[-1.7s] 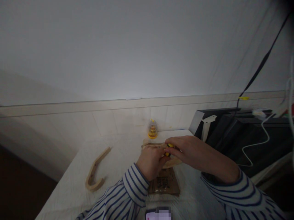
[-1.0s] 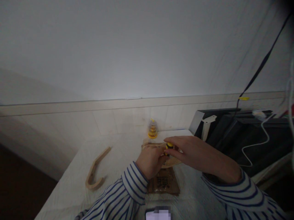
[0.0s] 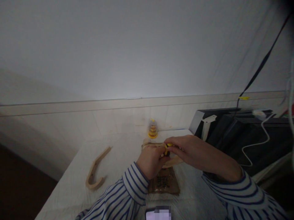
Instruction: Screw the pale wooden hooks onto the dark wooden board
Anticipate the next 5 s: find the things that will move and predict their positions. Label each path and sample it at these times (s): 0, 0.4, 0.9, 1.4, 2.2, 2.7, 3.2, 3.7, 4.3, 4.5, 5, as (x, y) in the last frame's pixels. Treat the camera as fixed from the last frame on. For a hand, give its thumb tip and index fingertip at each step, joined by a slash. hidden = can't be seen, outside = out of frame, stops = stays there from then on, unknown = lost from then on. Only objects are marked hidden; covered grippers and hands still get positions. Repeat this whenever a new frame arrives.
right hand: (170, 148)/(168, 152) (169, 148)/(169, 152) (168, 148)/(169, 151) (168, 148)/(171, 152) (167, 148)/(164, 144) (169, 149)/(167, 151) (168, 149)/(169, 152) (167, 149)/(170, 152) (168, 149)/(169, 151) (167, 151)/(164, 146) (168, 149)/(167, 152)

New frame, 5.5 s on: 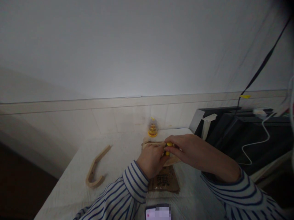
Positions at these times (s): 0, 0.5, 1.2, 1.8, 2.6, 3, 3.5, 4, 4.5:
left hand: (169, 157)/(168, 155) (168, 157)/(167, 155) (168, 157)/(169, 153) (163, 161)/(163, 158) (164, 160)/(162, 160) (164, 160)/(162, 159) (163, 159)/(161, 159) (165, 164)/(162, 161) (170, 154)/(171, 150)

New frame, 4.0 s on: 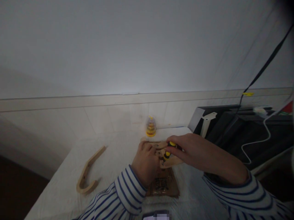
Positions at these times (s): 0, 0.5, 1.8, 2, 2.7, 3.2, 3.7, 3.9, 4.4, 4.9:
left hand: (164, 167)/(160, 163) (170, 157)/(171, 152) (169, 158)/(169, 159) (168, 158)/(170, 157) stops
right hand: (168, 148)/(173, 152) (166, 149)/(170, 153) (169, 150)/(172, 154) (168, 149)/(173, 154) (168, 151)/(166, 150) (168, 149)/(168, 154) stops

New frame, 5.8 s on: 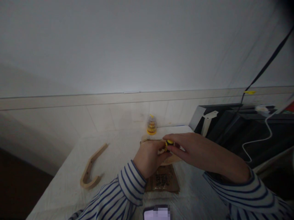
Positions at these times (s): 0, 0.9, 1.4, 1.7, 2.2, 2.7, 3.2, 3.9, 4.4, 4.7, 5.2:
right hand: (169, 147)/(166, 148) (172, 144)/(169, 151) (171, 144)/(171, 150) (171, 144)/(169, 149) (170, 145)/(169, 149) (170, 144)/(171, 148) (170, 145)/(164, 142) (171, 145)/(167, 147) (171, 143)/(170, 148) (170, 143)/(172, 148) (170, 144)/(172, 149)

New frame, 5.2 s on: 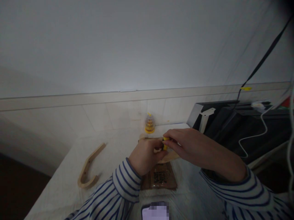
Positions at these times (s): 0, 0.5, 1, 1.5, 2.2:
left hand: (165, 152)/(165, 152) (165, 150)/(165, 151) (165, 151)/(164, 153) (165, 151)/(166, 152) (148, 159)/(148, 143)
right hand: (167, 142)/(169, 147) (167, 145)/(159, 141) (166, 143)/(163, 147) (165, 143)/(164, 147) (167, 140)/(160, 143)

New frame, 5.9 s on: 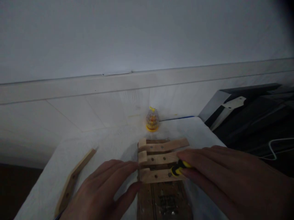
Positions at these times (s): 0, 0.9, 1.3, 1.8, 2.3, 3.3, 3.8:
yellow and black screwdriver: (178, 168) (183, 173) (185, 174) (181, 177) (180, 177) (183, 176) (183, 175)
left hand: (137, 187)/(141, 170) (183, 178)/(181, 168) (186, 179)/(180, 172) (189, 181)/(181, 171) (190, 183)/(186, 178) (188, 180)/(186, 181) (187, 181)/(186, 179)
right hand: (196, 170)/(176, 164) (187, 179)/(184, 180) (193, 187)/(184, 177) (193, 189)/(186, 187) (189, 185)/(186, 182) (196, 191)/(182, 187) (195, 188)/(184, 188)

